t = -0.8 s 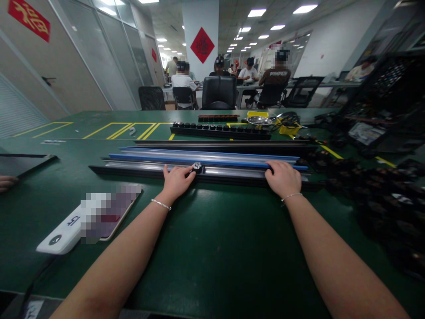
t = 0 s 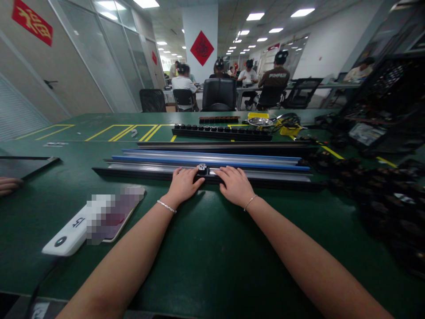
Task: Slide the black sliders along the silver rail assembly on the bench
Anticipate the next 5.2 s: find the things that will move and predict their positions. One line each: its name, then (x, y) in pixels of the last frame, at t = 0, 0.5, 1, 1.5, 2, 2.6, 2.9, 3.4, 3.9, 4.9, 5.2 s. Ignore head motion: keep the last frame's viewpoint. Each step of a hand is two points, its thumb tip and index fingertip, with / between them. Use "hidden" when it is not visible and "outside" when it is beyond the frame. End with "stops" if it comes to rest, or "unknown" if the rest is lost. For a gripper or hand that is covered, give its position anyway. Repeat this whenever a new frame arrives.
black slider with silver top: (203, 168) (206, 169) (207, 169) (209, 169) (211, 169) (215, 170) (215, 169) (217, 170) (220, 170) stops
right hand: (222, 183)/(215, 172) (220, 185)/(211, 173) (222, 185)/(212, 173) (223, 185)/(213, 174) (225, 184)/(215, 173) (227, 184)/(219, 174) (228, 184)/(219, 174) (229, 183)/(220, 174) (232, 182)/(223, 174) stops

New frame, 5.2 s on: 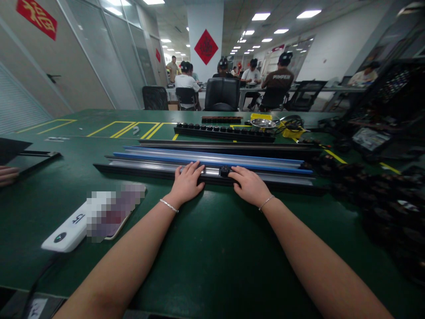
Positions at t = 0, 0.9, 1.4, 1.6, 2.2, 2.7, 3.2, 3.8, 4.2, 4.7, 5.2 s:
black slider with silver top: (225, 171) (232, 172) (233, 171) (236, 171) (238, 171) (238, 171) (242, 171) (248, 172) (250, 172) (253, 172) (256, 172)
right hand: (237, 183)/(228, 176) (240, 182)/(234, 178) (231, 174)/(234, 168) (233, 174)/(235, 168) (236, 173)/(237, 169) (235, 173)/(237, 169) (239, 173)/(242, 169) (244, 172)/(247, 170) (247, 173)/(249, 168) (251, 173)/(252, 168) (255, 174)/(255, 167)

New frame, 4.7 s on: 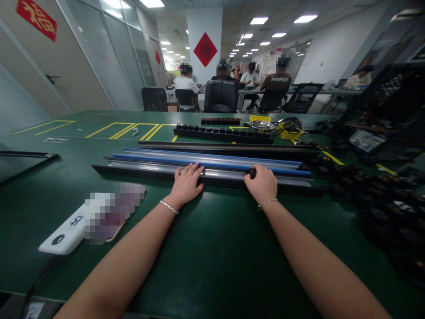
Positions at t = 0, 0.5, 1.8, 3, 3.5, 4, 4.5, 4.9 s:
black slider with silver top: (252, 173) (255, 173) (265, 174) (273, 175) (275, 175) (279, 176) (283, 176) (286, 176)
right hand: (250, 174)/(251, 169) (254, 175)/(254, 169) (261, 175)/(265, 171) (267, 176)/(274, 175) (270, 177)/(276, 175) (274, 177)/(279, 176) (276, 177)/(283, 176) (280, 178)/(286, 176)

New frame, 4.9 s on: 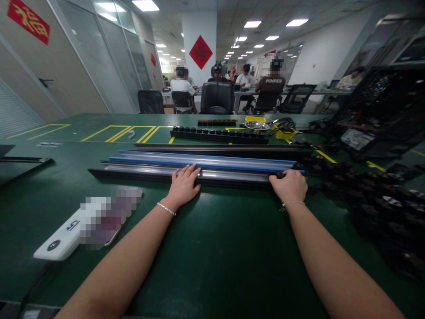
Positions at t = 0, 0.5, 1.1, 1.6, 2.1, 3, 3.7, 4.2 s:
black slider with silver top: (280, 175) (284, 175) (290, 175) (294, 176) (297, 176) hidden (310, 177) (316, 177)
right hand: (274, 177)/(281, 175) (277, 177)/(285, 175) (283, 177)/(291, 175) (286, 177)/(293, 176) (290, 177)/(297, 176) unknown

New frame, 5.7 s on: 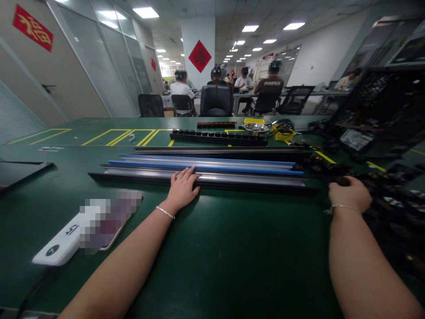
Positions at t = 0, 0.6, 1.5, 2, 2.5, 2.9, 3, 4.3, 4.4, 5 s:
black slider with silver top: (343, 182) (322, 163) hidden hidden hidden hidden hidden hidden hidden hidden
short black rail filled with sliders: (218, 137) (218, 137) (208, 137) (208, 131) (207, 121) (195, 124) (189, 142) (185, 177) stops
black slider: hidden hidden hidden hidden hidden (240, 125) (238, 142) (261, 172) (263, 175) (258, 176)
left hand: (198, 187)/(199, 177) (208, 185)/(209, 181) (213, 175)/(212, 172) (213, 174)/(212, 170) (213, 170)/(212, 162) (205, 159)/(198, 152) (195, 160)/(193, 159) (205, 185)/(201, 170) (216, 187)/(217, 171) (220, 186)/(229, 172)
right hand: (329, 183)/(339, 177) (317, 164)/(321, 156) (230, 145)/(232, 136) (227, 136)/(230, 127) (229, 126)/(232, 112) (234, 139)/(239, 123) (231, 155)/(235, 138) (225, 178)/(226, 165) (256, 175)/(260, 169) (255, 181)/(256, 178)

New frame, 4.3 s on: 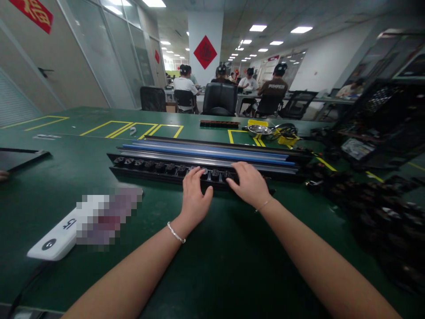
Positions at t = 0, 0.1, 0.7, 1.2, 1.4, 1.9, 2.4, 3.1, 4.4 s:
left hand: (209, 186)/(206, 170) (220, 188)/(222, 172) (224, 187)/(233, 173) (225, 192)/(234, 175) (225, 193)/(238, 180) (227, 194)/(238, 181) unknown
right hand: (229, 179)/(231, 166) (261, 178)/(264, 172) (259, 184)/(259, 181) (256, 182)/(260, 175) (255, 180)/(258, 173) (255, 180)/(257, 174) (258, 180)/(259, 175) (260, 181)/(261, 175) (266, 182)/(269, 177)

